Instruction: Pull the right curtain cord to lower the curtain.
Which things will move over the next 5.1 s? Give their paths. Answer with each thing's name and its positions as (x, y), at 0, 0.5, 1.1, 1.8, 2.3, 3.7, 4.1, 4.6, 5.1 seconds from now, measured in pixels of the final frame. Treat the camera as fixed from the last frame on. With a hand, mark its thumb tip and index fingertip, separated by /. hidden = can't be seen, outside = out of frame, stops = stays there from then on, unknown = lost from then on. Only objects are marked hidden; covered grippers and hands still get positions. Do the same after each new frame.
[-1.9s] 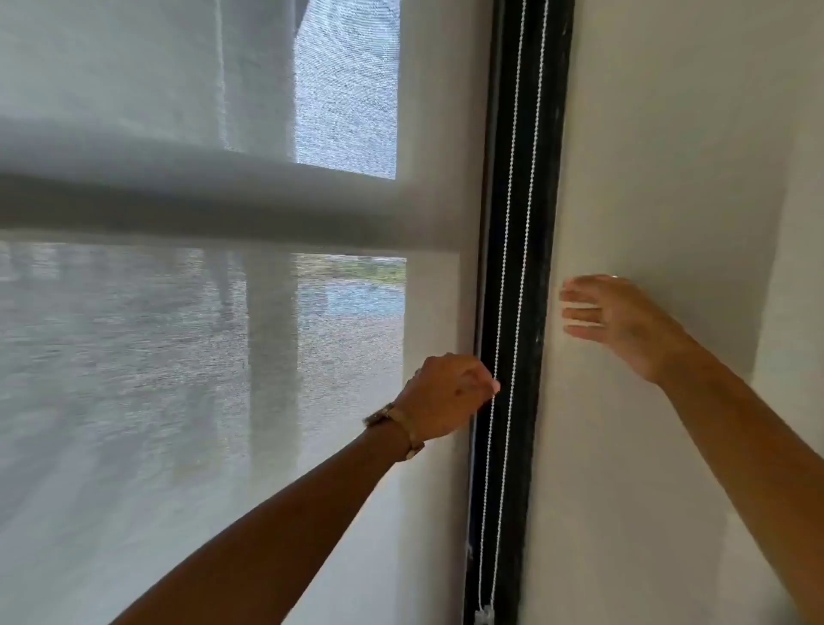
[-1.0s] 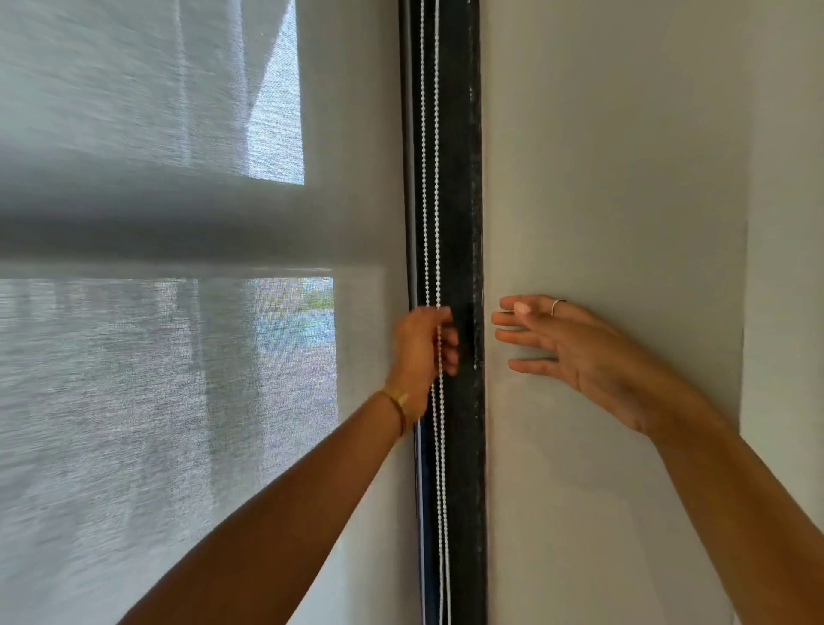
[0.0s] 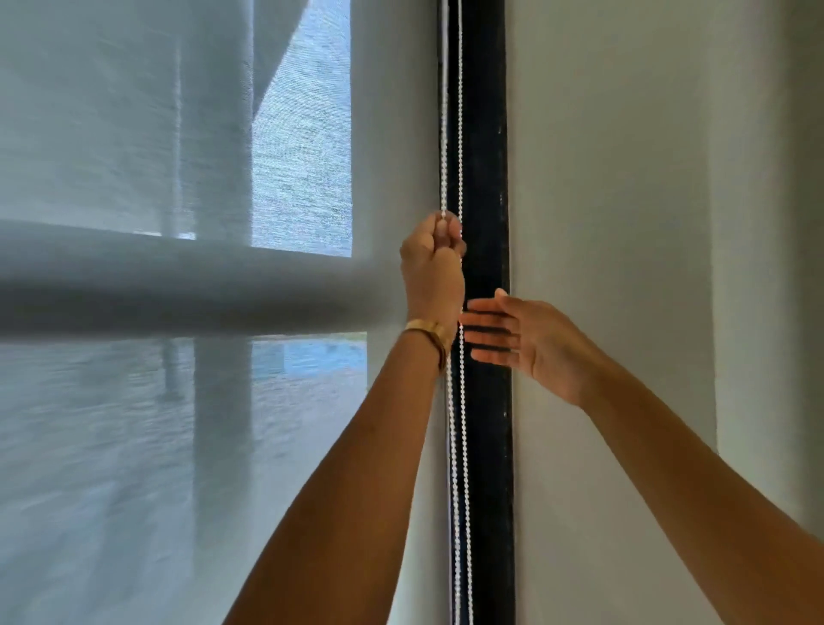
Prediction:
white beaded cord loop: (456, 316) (469, 404) (491, 507) (501, 427) (459, 502) (415, 508) (413, 438) (431, 476) (439, 429)
grey roller blind: (219, 309) (159, 375) (131, 416) (177, 373) (150, 416) (127, 429) (133, 396) (160, 393) (134, 366)
left hand: (438, 234)/(463, 239) (482, 426)/(502, 449) (495, 590)/(517, 577) (491, 231)/(506, 236) (443, 241)/(476, 248) (394, 558)/(422, 567) (399, 255)/(426, 287) (416, 326)/(440, 341) (448, 453)/(465, 470)
right hand: (494, 294)/(467, 309) (476, 190)/(436, 198) (506, 275)/(486, 289) (497, 609)/outside outside (445, 387)/(424, 385) (410, 482)/(390, 495) (436, 595)/(412, 621) (513, 324)/(470, 329)

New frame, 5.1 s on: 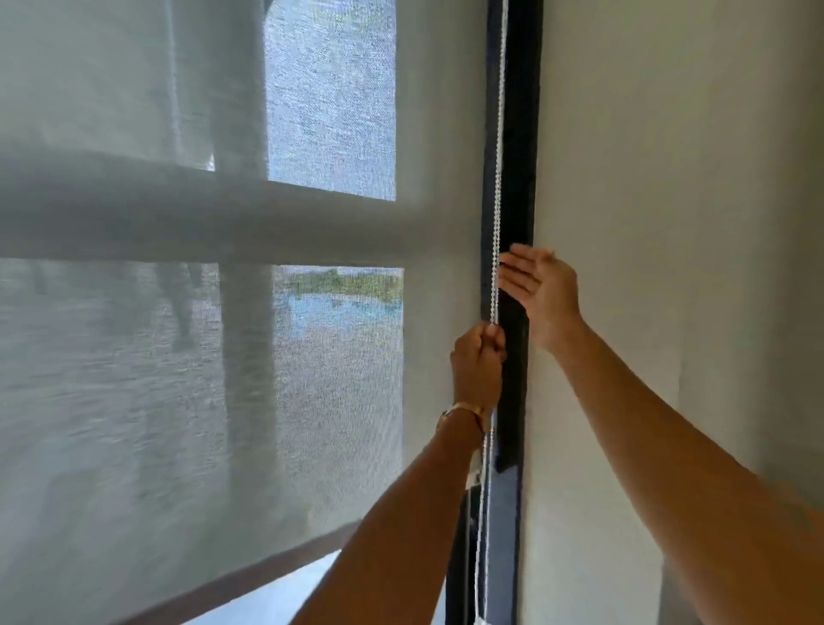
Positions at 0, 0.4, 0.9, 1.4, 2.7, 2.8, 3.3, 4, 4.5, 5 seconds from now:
white beaded cord loop: (494, 309) (488, 334) (498, 321) (504, 291) (500, 303) (495, 304) (478, 310) (484, 306) (487, 305) (493, 291)
grey roller blind: (238, 283) (241, 292) (257, 258) (267, 231) (261, 176) (260, 173) (261, 162) (272, 149) (250, 133) (118, 70)
left hand: (488, 343)/(503, 349) (482, 405)/(495, 413) (472, 424)/(490, 441) (504, 185)/(530, 208) (495, 346)/(508, 349) (489, 357)/(502, 355) (479, 390)/(493, 391) (473, 459)/(486, 448) (474, 444)/(492, 448) (443, 401)/(438, 389)
right hand: (541, 249)/(507, 254) (500, 192)/(488, 177) (503, 268)/(487, 270) (494, 325)/(491, 340) (512, 196)/(489, 192) (504, 209)/(480, 198) (493, 254)/(470, 250) (488, 324)/(474, 320) (488, 337)/(470, 342) (500, 366)/(488, 364)

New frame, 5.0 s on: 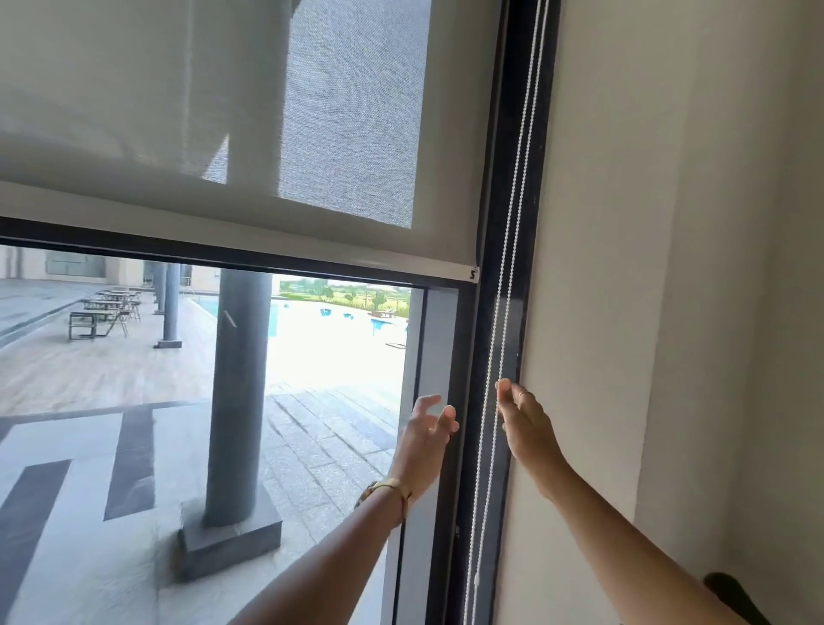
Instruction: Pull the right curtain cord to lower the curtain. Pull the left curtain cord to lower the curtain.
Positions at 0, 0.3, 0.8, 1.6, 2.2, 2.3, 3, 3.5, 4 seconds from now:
left hand: (450, 407)/(444, 397) (407, 385)/(417, 371) unknown
right hand: (501, 381)/(489, 379) (519, 406)/(495, 405) unknown

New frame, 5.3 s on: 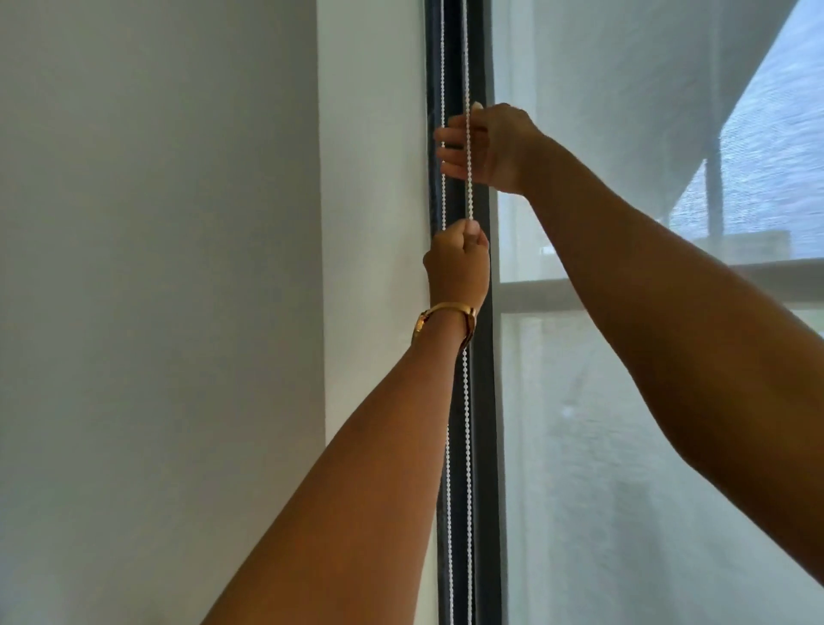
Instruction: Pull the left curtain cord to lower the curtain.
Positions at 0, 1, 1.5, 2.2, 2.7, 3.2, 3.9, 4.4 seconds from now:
white beaded cord loop: (460, 309) (451, 285) (469, 322) (456, 359) (446, 381) (472, 387) (479, 394) (466, 384)
grey roller blind: (663, 335) (663, 335) (651, 321) (651, 361) (629, 386) (640, 385) (631, 397) (613, 386)
left hand: (467, 230)/(484, 248) (443, 237)/(461, 258) (480, 252)/(484, 263) (441, 247)/(447, 243) (434, 386)/(447, 399) (465, 487)/(478, 511) (458, 431)/(481, 436) (455, 276)/(466, 275)
right hand: (473, 111)/(447, 128) (468, 240)/(446, 267) (462, 269)/(450, 281) (453, 438)/(438, 439) (492, 459)/(476, 465) (470, 253)/(450, 261) (473, 399)/(463, 406) (460, 480)/(455, 498)

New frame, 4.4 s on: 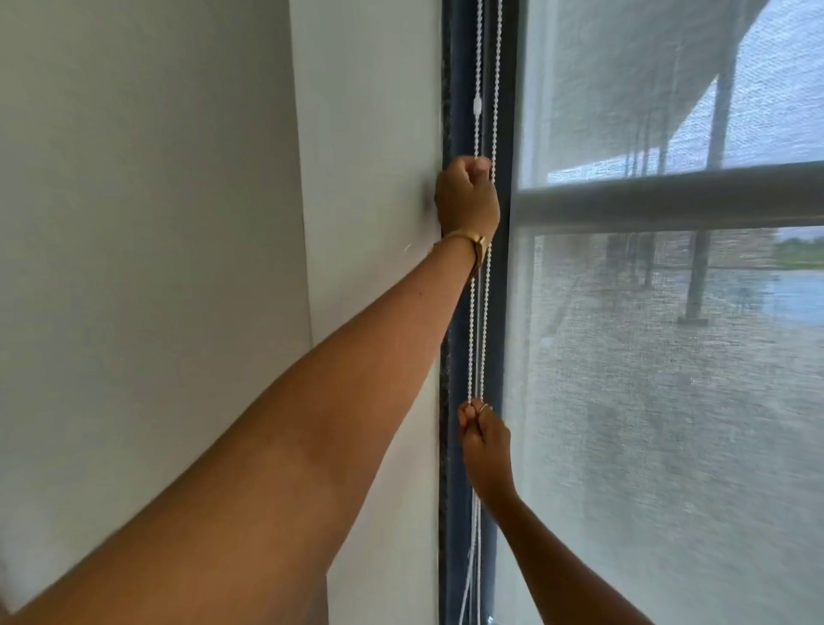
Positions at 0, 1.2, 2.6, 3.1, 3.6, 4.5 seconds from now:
white beaded cord loop: (478, 309) (494, 326) (495, 333) (510, 318) (494, 306) (497, 331)
grey roller blind: (667, 309) (703, 285) (761, 230) (727, 202) (730, 163) (748, 157)
left hand: (474, 170)/(486, 170) (491, 361)/(503, 379) (492, 172)/(529, 173) (499, 281)/(525, 300) (490, 398)/(504, 411) (485, 414)/(506, 430)
right hand: (468, 414)/(462, 433) (503, 141)/(473, 146) (491, 460)/(491, 484) (510, 460)/(491, 456) (531, 137)/(485, 148) (531, 248)/(512, 226)

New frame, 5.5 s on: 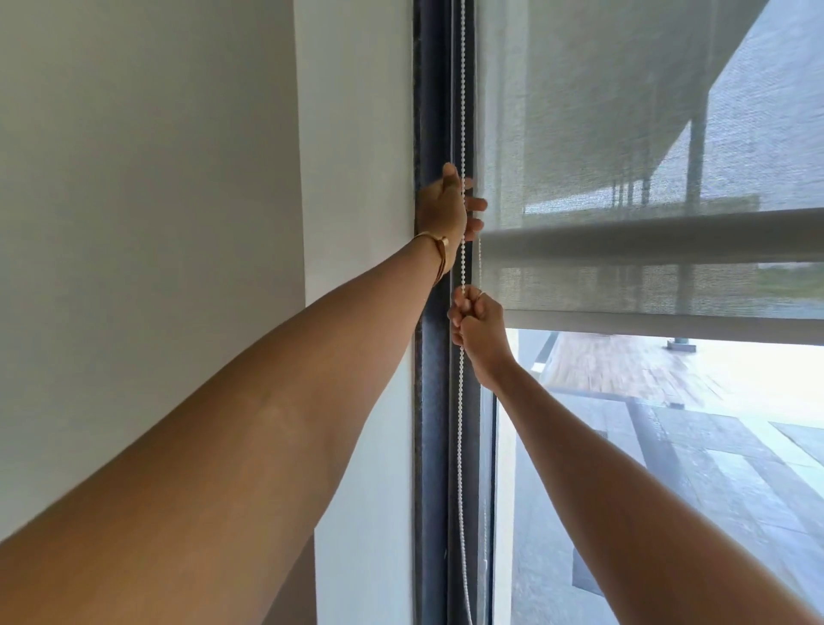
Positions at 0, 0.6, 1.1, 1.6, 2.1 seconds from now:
white beaded cord loop: (461, 309) (450, 302) (449, 304) (440, 305) (447, 318)
grey roller blind: (650, 167) (638, 136) (628, 136) (617, 139) (624, 138)
left hand: (447, 165)/(473, 189) (440, 175)/(464, 197) (455, 247)/(471, 252) (433, 246)/(447, 258) (437, 280)/(435, 260)
right hand: (470, 329)/(457, 313) (448, 414)/(442, 396) (461, 446)/(446, 427) (449, 427)/(431, 427) (454, 388)/(439, 395)

